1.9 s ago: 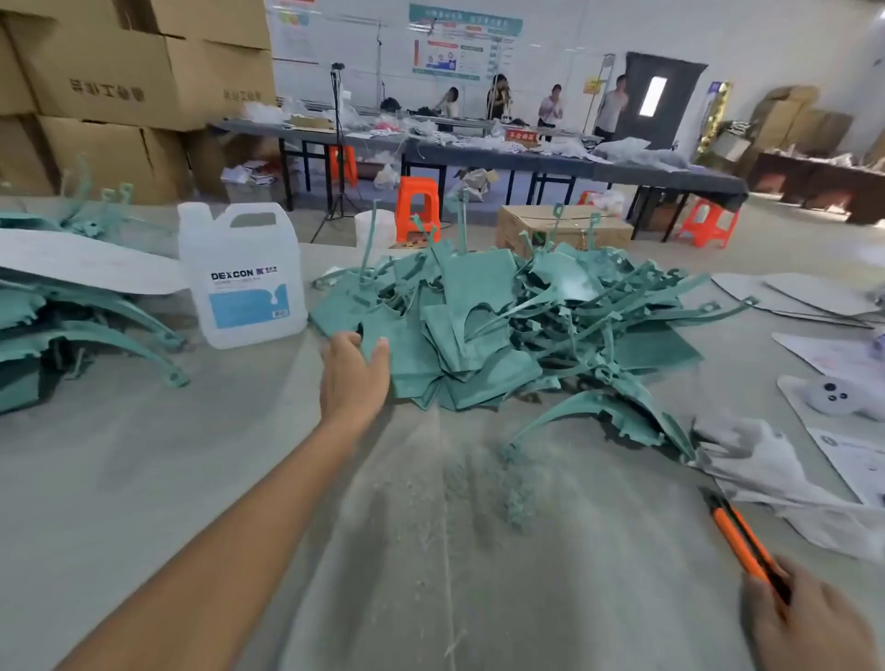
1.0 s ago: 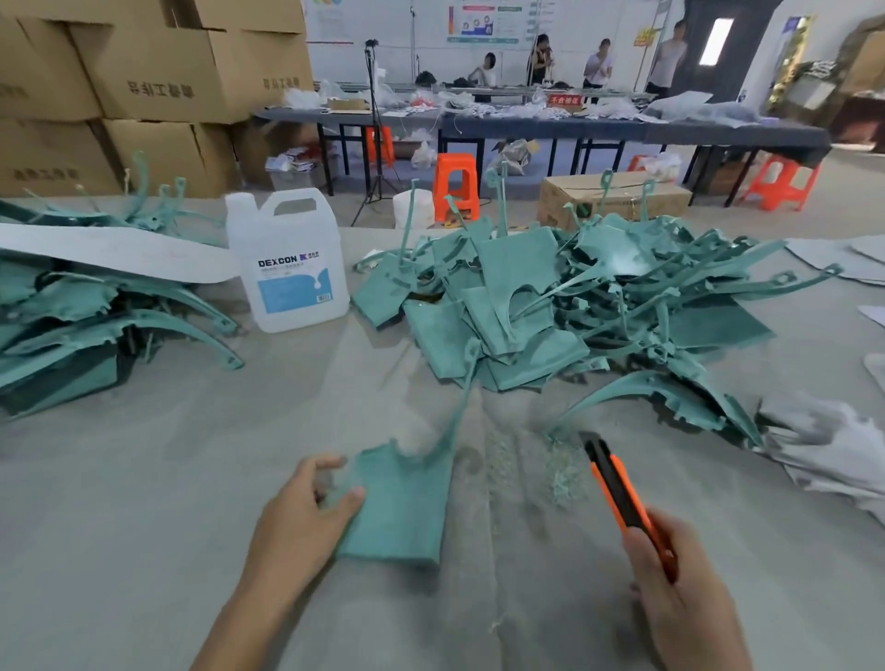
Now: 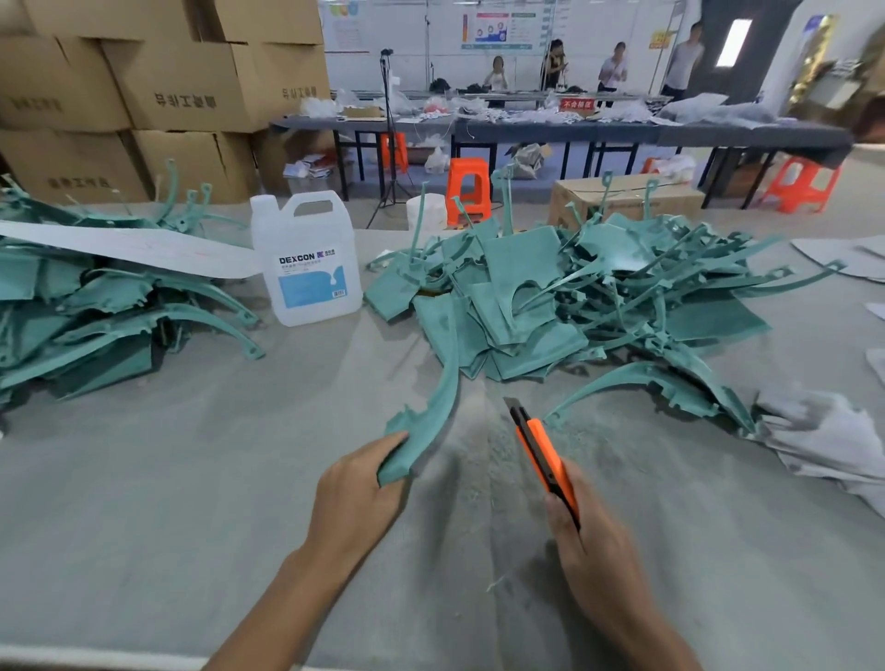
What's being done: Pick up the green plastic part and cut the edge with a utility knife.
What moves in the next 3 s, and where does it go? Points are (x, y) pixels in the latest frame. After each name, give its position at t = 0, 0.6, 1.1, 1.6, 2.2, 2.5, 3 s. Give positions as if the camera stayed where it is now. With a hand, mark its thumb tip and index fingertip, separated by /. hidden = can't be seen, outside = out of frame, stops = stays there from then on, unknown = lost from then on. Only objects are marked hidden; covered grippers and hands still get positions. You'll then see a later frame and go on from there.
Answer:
green plastic part: (420, 432) (409, 434) (393, 452) (373, 452) (338, 492) (350, 483) (368, 483)
orange utility knife: (545, 459) (478, 467) (457, 470) (481, 386) (465, 385) (460, 385) (408, 425)
left hand: (401, 465)/(406, 434) (401, 449)/(414, 435) (398, 453)/(386, 483) (377, 459)/(383, 469) (334, 505)/(355, 480) (348, 486)/(366, 471) (376, 478)/(388, 461)
right hand: (549, 500)/(548, 459) (490, 511)/(480, 484) (470, 491)/(477, 501) (488, 393)/(494, 406) (464, 384)/(479, 393) (464, 393)/(475, 409) (417, 434)/(433, 436)

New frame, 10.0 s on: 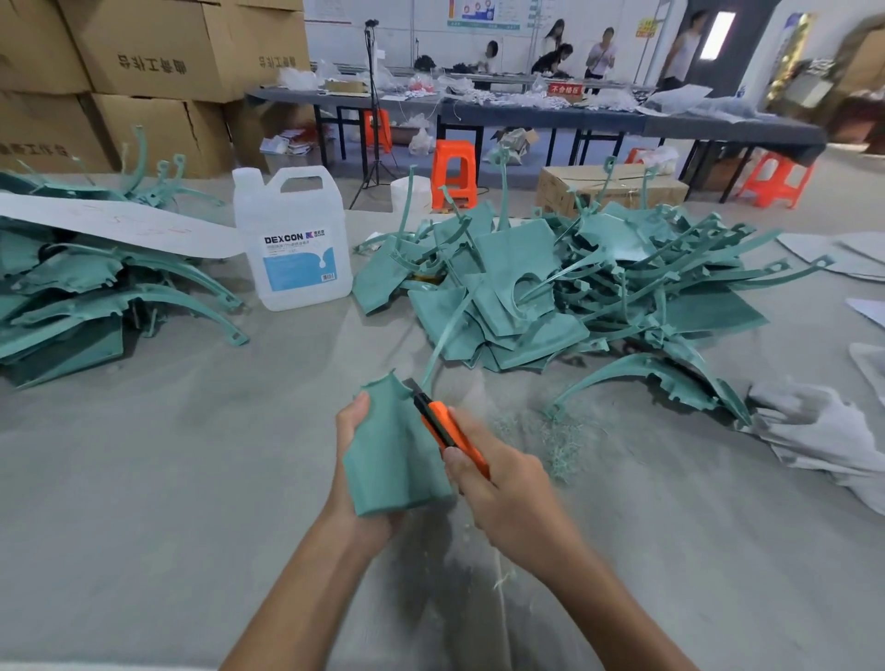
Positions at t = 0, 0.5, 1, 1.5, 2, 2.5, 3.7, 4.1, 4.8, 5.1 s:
green plastic part: (391, 454) (386, 462) (381, 469) (433, 507) (431, 510) (436, 493) (447, 491) (446, 494) (437, 437) (410, 418)
orange utility knife: (448, 430) (440, 433) (449, 437) (459, 467) (457, 467) (475, 457) (466, 445) (462, 445) (502, 361) (502, 384)
right hand: (448, 450)/(436, 400) (449, 447)/(441, 398) (449, 454)/(445, 401) (462, 476)/(455, 427) (453, 479)/(451, 429) (476, 472)/(473, 421) (475, 461)/(453, 420) (468, 460)/(447, 416) (488, 392)/(520, 427) (488, 409)/(497, 422)

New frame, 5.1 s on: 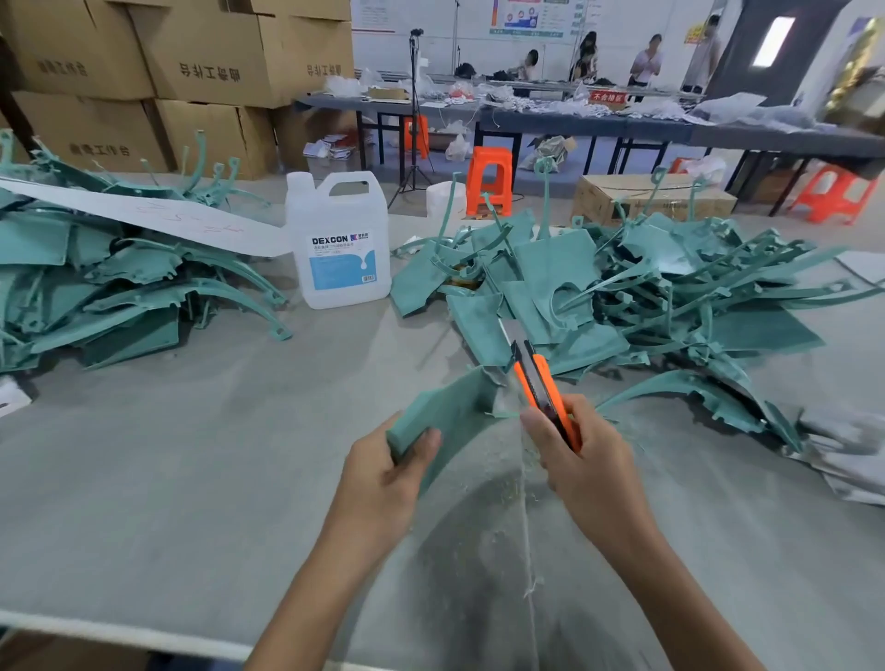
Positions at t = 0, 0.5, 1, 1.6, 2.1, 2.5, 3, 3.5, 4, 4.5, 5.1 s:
green plastic part: (449, 418) (436, 442) (444, 443) (440, 453) (452, 441) (436, 443) (436, 444) (431, 451) (459, 432) (485, 475) (423, 439)
orange utility knife: (542, 390) (492, 448) (520, 429) (500, 444) (529, 410) (503, 431) (495, 413) (474, 445) (512, 409) (561, 445) (530, 489)
left hand: (439, 427)/(450, 410) (434, 453)/(434, 466) (436, 460)/(452, 474) (439, 466)/(453, 479) (440, 460)/(455, 477) (430, 472)/(406, 510) (431, 473)/(404, 512) (429, 472)/(407, 508) (418, 486)/(435, 421) (432, 473)/(434, 449) (402, 430)/(371, 423)
right hand: (528, 413)/(534, 428) (499, 463)/(508, 485) (524, 436)/(549, 460) (503, 448)/(554, 476) (533, 407)/(570, 436) (516, 444)/(537, 447) (493, 411)/(544, 420) (490, 446)/(523, 443) (466, 464)/(502, 463) (541, 455)/(530, 482) (538, 502)/(534, 515)

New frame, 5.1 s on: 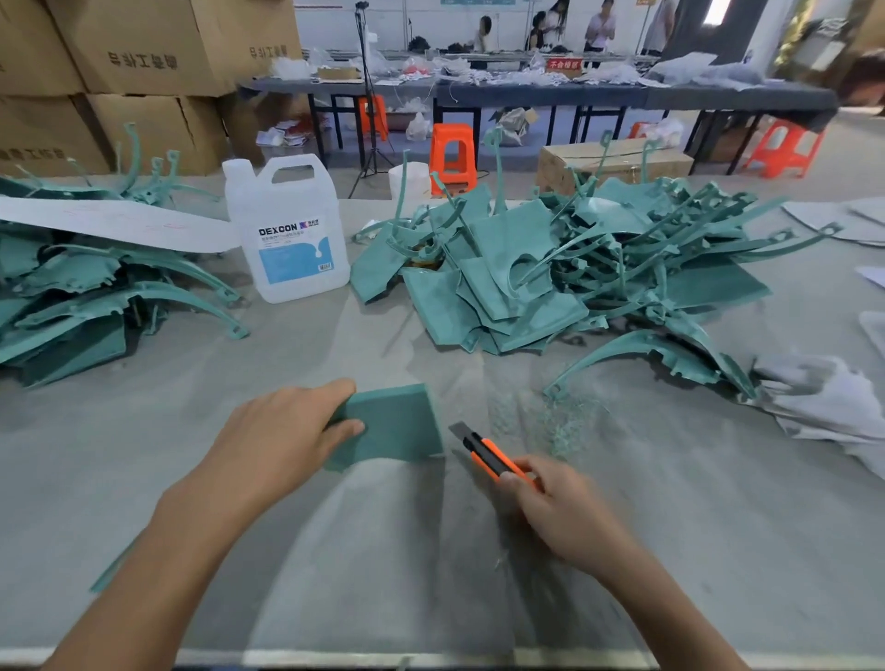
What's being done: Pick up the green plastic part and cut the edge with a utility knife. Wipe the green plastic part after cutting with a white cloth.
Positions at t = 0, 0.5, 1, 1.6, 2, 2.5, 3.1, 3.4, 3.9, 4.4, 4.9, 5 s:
green plastic part: (384, 423) (389, 430) (388, 430) (385, 428) (421, 423) (416, 424) (421, 415) (467, 420) (442, 366) (401, 343) (445, 382) (451, 386)
orange utility knife: (495, 461) (486, 417) (489, 434) (527, 435) (579, 482) stops
white cloth: (823, 401) (823, 401) (823, 401) (823, 401) (870, 411) (844, 347) (702, 437) (523, 359) (400, 386) (428, 345) (528, 319) (517, 315)
left hand: (362, 416)/(329, 413) (361, 424)/(326, 421) (361, 421)/(326, 422) (351, 420)/(317, 423) (366, 409)/(393, 404) (333, 409)/(302, 393) (356, 366)/(367, 381) (391, 338)/(427, 362) (357, 316)/(407, 362) (346, 297)/(431, 288) (431, 378)/(440, 342) (446, 383)/(458, 340)
right hand: (505, 473)/(503, 485) (495, 420)/(480, 429) (491, 436)/(471, 435) (523, 427)/(510, 432) (728, 394)/(744, 373) (873, 380)/(870, 377) (697, 469)/(715, 469) (536, 387)/(530, 356) (403, 431)/(396, 382) (422, 408)/(422, 391) (497, 324)/(498, 346) (496, 327)/(504, 315)

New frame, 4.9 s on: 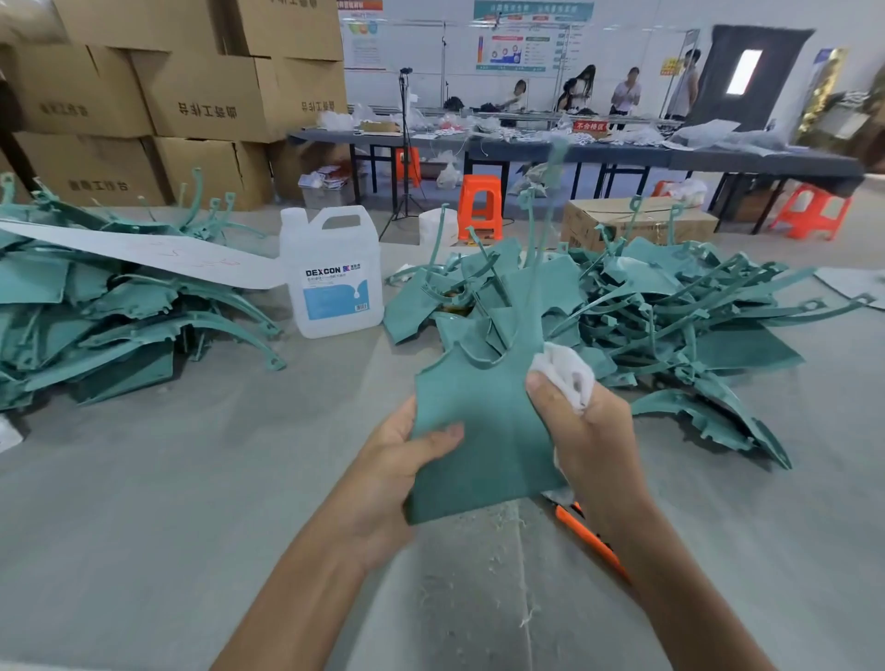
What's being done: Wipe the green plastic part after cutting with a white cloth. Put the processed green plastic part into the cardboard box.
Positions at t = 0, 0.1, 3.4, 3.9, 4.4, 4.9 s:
orange utility knife: (586, 534) (586, 534) hidden (591, 522) (616, 519) (627, 514)
white cloth: (564, 376) (552, 370) (768, 504) stops
green plastic part: (455, 332) (455, 332) (455, 332) (462, 338) (355, 314) (328, 446)
right hand: (534, 378)/(532, 399) (531, 380)/(538, 369) unknown

